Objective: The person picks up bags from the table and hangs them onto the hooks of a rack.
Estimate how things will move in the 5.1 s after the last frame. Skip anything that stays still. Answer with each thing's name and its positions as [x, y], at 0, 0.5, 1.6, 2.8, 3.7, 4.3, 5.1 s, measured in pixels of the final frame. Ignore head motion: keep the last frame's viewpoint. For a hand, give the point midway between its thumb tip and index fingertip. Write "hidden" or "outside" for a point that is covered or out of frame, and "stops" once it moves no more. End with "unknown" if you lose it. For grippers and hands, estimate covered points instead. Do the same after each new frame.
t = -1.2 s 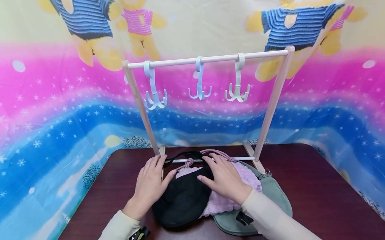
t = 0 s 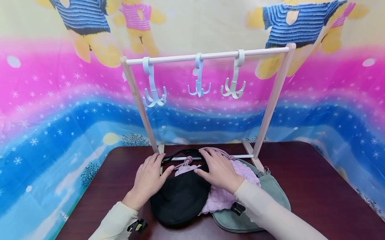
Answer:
left hand: [170, 161] [168, 160] [164, 159] [161, 159] [161, 163] [160, 165] [160, 166]

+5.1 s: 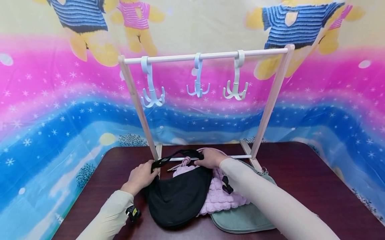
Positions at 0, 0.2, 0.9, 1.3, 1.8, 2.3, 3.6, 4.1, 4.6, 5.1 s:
right hand: [200, 162] [201, 164] [199, 160] [200, 159] [200, 159] [201, 157] [202, 155] [204, 154] stops

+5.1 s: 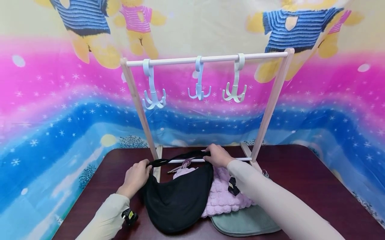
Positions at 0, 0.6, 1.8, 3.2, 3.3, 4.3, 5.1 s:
black crescent shoulder bag: [177, 199] [177, 198] [177, 198] [176, 195] [176, 195] [175, 191] [173, 188]
left hand: [152, 168] [151, 166] [147, 162] [144, 152] [143, 151] [141, 149] [137, 146]
right hand: [205, 155] [207, 154] [208, 153] [208, 151] [208, 150] [207, 146] [205, 142]

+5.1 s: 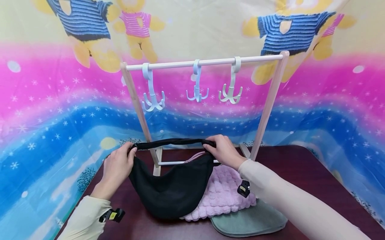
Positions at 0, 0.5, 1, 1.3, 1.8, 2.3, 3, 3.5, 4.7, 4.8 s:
black crescent shoulder bag: [173, 189] [172, 189] [172, 187] [172, 185] [171, 184] [172, 182] [172, 179] [171, 177] [171, 172] [171, 171]
left hand: [136, 148] [136, 147] [135, 146] [135, 145] [134, 144] [134, 142] [133, 139] [132, 138] [129, 137] [129, 136]
right hand: [204, 144] [204, 143] [204, 142] [204, 139] [204, 137] [204, 136] [205, 132] [206, 129] [208, 125] [208, 124]

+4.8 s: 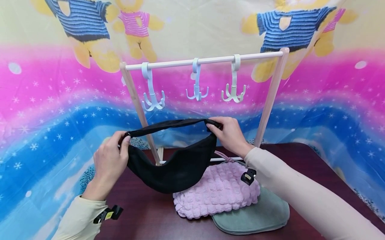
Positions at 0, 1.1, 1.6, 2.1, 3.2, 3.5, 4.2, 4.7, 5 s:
black crescent shoulder bag: [172, 170] [170, 168] [169, 167] [167, 167] [164, 163] [163, 163] [160, 162] stops
left hand: [129, 136] [124, 133] [122, 132] [121, 130] [117, 119] [116, 118] [115, 110] [116, 106] [116, 103]
right hand: [208, 123] [207, 119] [206, 118] [205, 119] [204, 115] [204, 113] [202, 110] stops

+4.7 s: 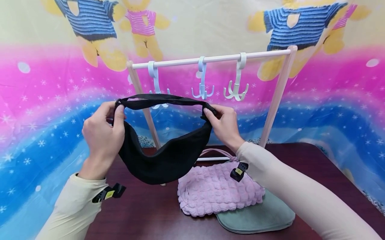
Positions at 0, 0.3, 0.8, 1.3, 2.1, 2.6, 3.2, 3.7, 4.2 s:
black crescent shoulder bag: [165, 159] [164, 158] [163, 156] [162, 155] [162, 157] [164, 162] [167, 164] [173, 166] [174, 166]
left hand: [122, 104] [122, 101] [124, 97] [125, 95] [127, 98] [130, 108] [137, 115] [146, 123] [149, 125]
right hand: [206, 109] [204, 109] [201, 108] [199, 108] [196, 109] [198, 112] stops

